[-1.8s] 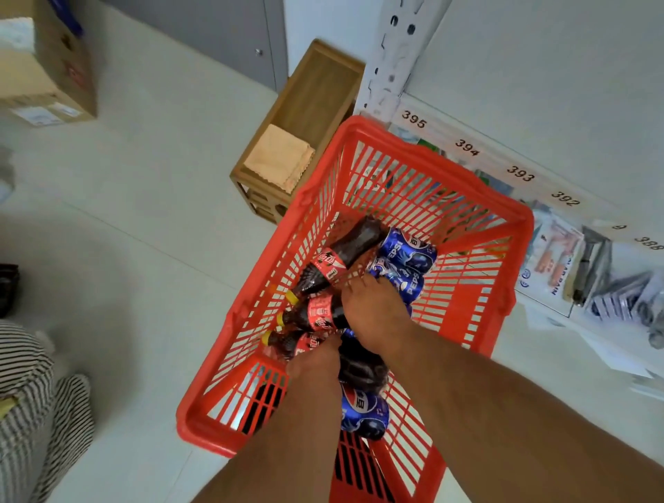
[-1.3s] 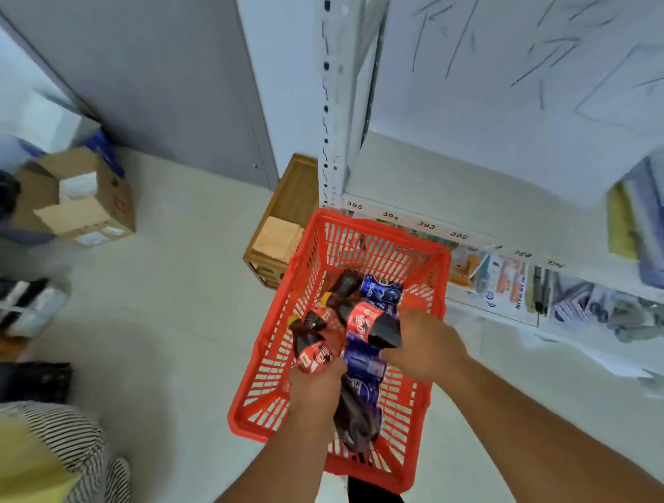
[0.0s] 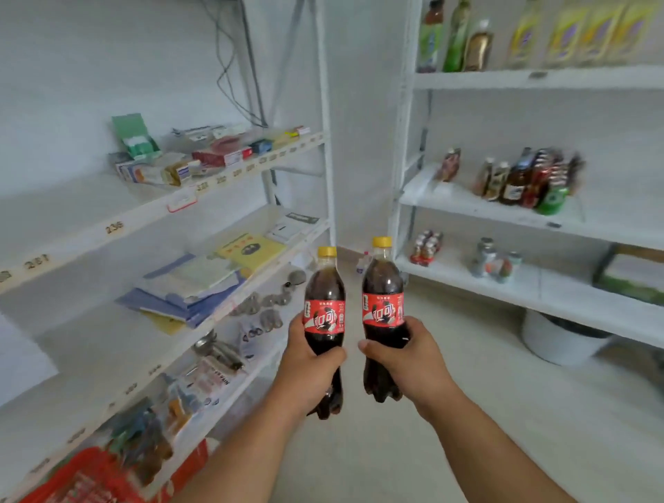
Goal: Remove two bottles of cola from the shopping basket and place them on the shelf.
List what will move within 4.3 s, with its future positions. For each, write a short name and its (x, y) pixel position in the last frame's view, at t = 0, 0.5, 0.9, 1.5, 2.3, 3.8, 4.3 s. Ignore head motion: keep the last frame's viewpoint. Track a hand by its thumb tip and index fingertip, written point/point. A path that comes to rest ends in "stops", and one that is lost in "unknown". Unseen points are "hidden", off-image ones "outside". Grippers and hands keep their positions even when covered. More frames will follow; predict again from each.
cola bottle with yellow cap: (325, 332) (521, 275) (583, 237) outside (658, 182) (623, 174) (618, 179)
cola bottle with yellow cap: (384, 319) (610, 285) outside outside outside (662, 168) (658, 173)
left hand: (342, 349)/(324, 311) (541, 300)/(521, 276) (602, 258)/(585, 237) outside outside/(655, 185) (630, 185)/(621, 174) (624, 194)/(615, 181)
right hand: (360, 341)/(380, 323) (564, 303)/(579, 302) (629, 272)/(651, 267) outside outside (643, 186)/(649, 181) (638, 195)/(648, 189)

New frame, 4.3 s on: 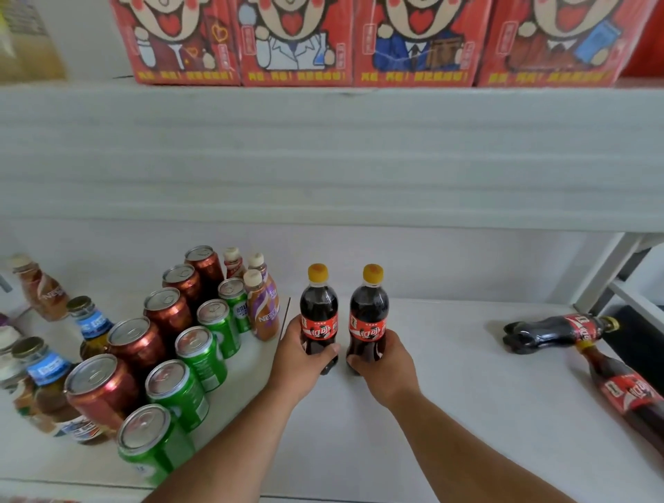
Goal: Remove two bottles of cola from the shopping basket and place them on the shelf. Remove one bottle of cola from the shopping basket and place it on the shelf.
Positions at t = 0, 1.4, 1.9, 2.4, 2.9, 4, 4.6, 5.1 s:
cola bottle with yellow cap: (320, 319) (316, 298) (316, 298) (316, 298) hidden hidden hidden hidden
cola bottle with yellow cap: (368, 320) (356, 298) (356, 298) (356, 298) hidden hidden hidden hidden
left hand: (335, 350)/(319, 320) (313, 373)/(285, 339) (244, 460)/(227, 403) outside unknown
right hand: (354, 355)/(369, 337) (346, 363)/(367, 343) (258, 446)/(286, 389) outside unknown

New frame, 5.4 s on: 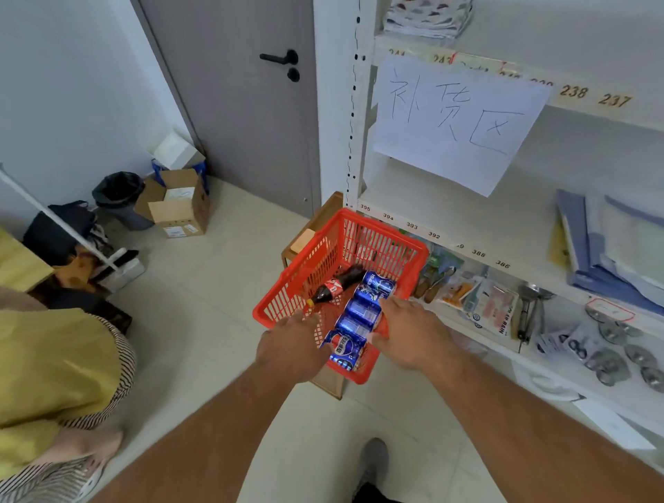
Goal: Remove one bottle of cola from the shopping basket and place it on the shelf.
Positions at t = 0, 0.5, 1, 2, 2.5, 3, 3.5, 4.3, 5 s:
cola bottle with yellow cap: (336, 286) (336, 286) (336, 286) (338, 287) (352, 238) (375, 217) (495, 257) outside hidden
left hand: (336, 344)/(319, 314) (335, 300)/(324, 283) (335, 288)/(325, 281) (340, 296)/(329, 291) (344, 231)/(325, 227) (386, 198)/(380, 188) (528, 242)/(516, 215) unknown
right hand: (370, 333)/(381, 301) (355, 292)/(364, 268) (346, 280)/(350, 266) (347, 285)/(333, 277) (343, 252)/(353, 237) (357, 238)/(376, 223) (459, 267)/(484, 260) outside unknown

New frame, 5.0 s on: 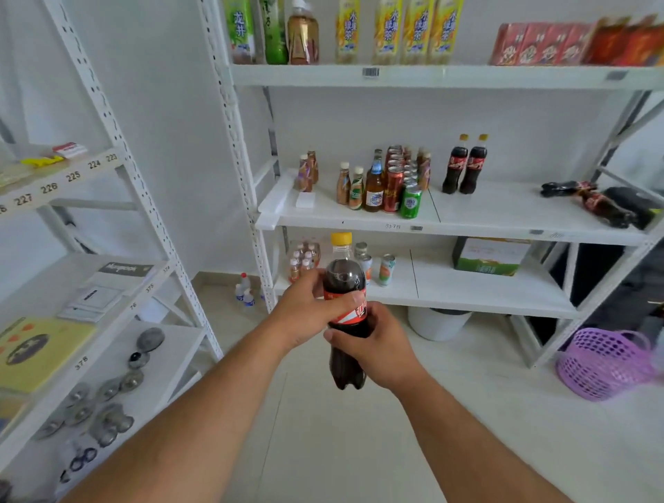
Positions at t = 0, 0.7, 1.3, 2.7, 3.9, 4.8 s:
cola bottle with yellow cap: (345, 310) (480, 233) (491, 185) (473, 164) (461, 171) (461, 169)
left hand: (359, 296)/(344, 279) (499, 226)/(479, 213) (504, 181)/(489, 175) (481, 158)/(469, 152) (469, 165)/(460, 156) (464, 170)/(450, 166)
right hand: (328, 335)/(345, 314) (463, 249)/(472, 239) (479, 198)/(487, 192) (465, 176)/(468, 173) (453, 187)/(458, 179) (460, 185)/(467, 182)

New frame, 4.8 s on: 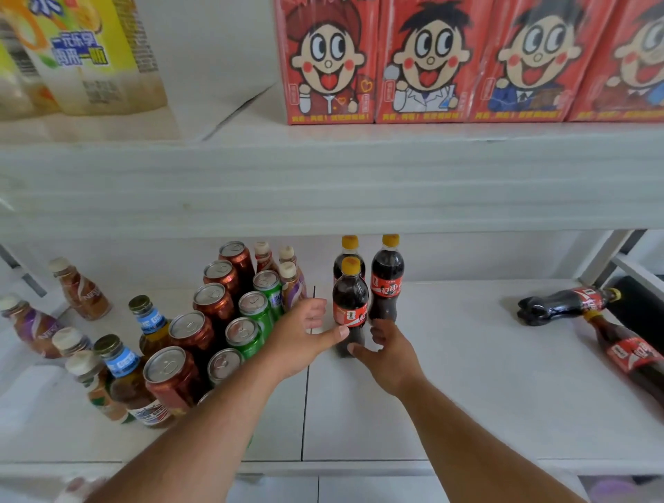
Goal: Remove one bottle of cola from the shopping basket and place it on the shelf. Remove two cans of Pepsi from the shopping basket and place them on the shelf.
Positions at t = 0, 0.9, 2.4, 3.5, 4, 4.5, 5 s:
left hand: (346, 330)/(326, 303) outside unknown
right hand: (349, 345)/(373, 322) outside/(273, 499) unknown

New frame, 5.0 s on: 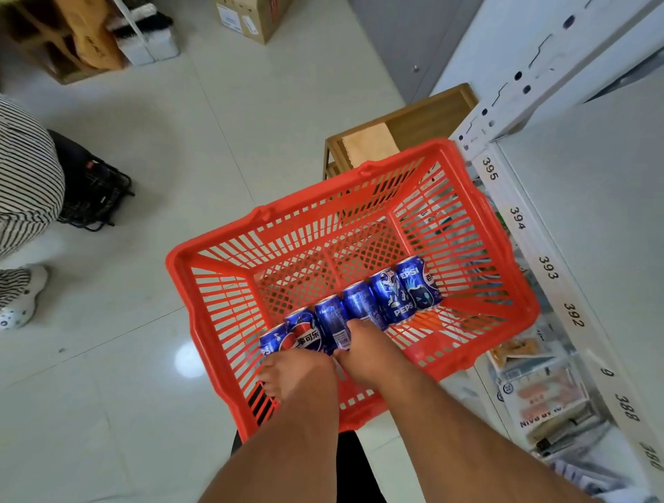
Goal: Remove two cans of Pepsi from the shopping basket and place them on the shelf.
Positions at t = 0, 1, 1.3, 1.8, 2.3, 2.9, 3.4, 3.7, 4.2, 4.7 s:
blue Pepsi can: (277, 346) (281, 310) (269, 289) (274, 275) (330, 163) hidden hidden hidden hidden hidden
blue Pepsi can: (307, 333) (312, 340) (296, 350) (299, 342) (433, 274) outside hidden hidden hidden hidden
left hand: (304, 356)/(265, 367) (309, 323)/(272, 321) (288, 310)/(273, 298) (292, 299)/(274, 279) (371, 210)/(326, 136) unknown
right hand: (334, 350)/(344, 337) (307, 351)/(317, 347) (281, 369)/(296, 354) (279, 341)/(292, 337) (431, 319)/(402, 278) unknown

